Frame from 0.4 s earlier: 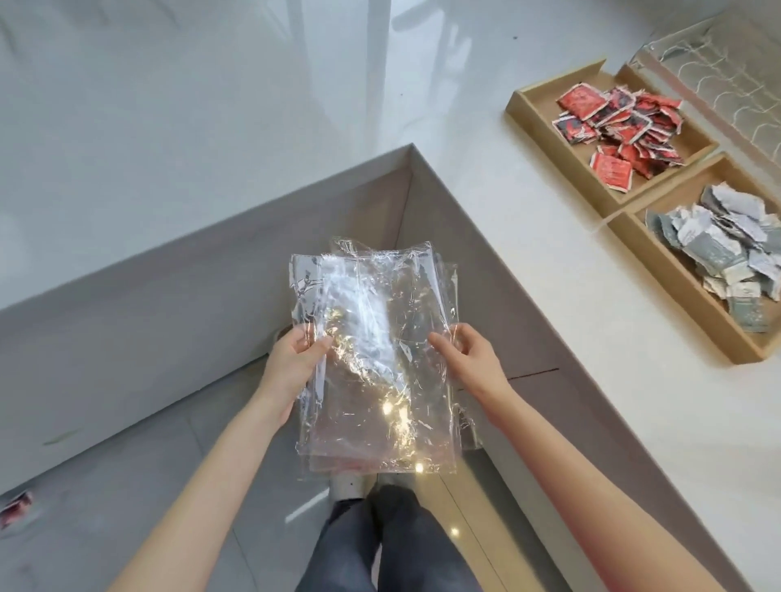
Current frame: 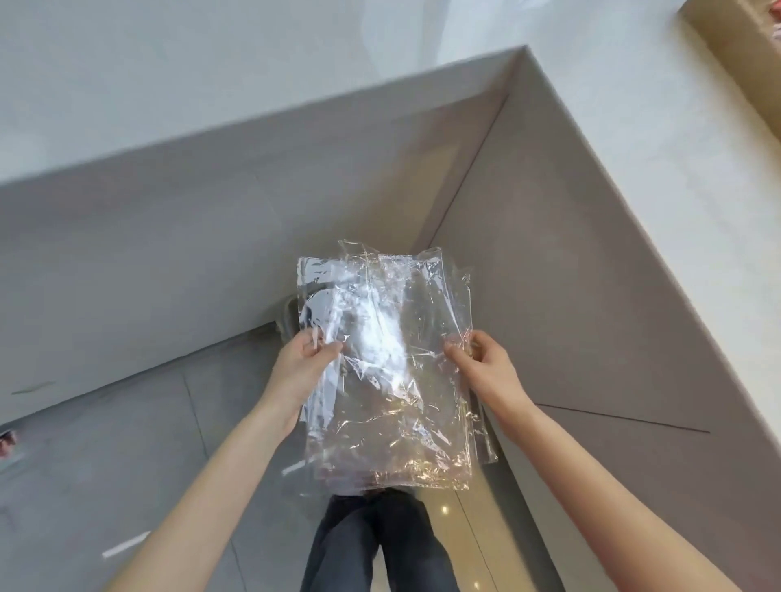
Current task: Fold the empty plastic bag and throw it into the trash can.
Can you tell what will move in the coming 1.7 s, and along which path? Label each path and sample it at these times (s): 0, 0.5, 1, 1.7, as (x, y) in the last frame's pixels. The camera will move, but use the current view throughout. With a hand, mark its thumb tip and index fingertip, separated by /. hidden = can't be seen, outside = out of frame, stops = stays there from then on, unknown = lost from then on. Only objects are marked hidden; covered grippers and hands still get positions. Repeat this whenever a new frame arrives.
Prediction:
clear plastic bag: (386, 369) (364, 375) (356, 365) (355, 344)
left hand: (340, 340)/(332, 327) (323, 356)/(321, 348) (325, 354)/(312, 345) (342, 348)/(326, 328)
right hand: (444, 346)/(448, 353) (398, 349)/(400, 351) (387, 338)/(391, 327) (382, 340)/(391, 333)

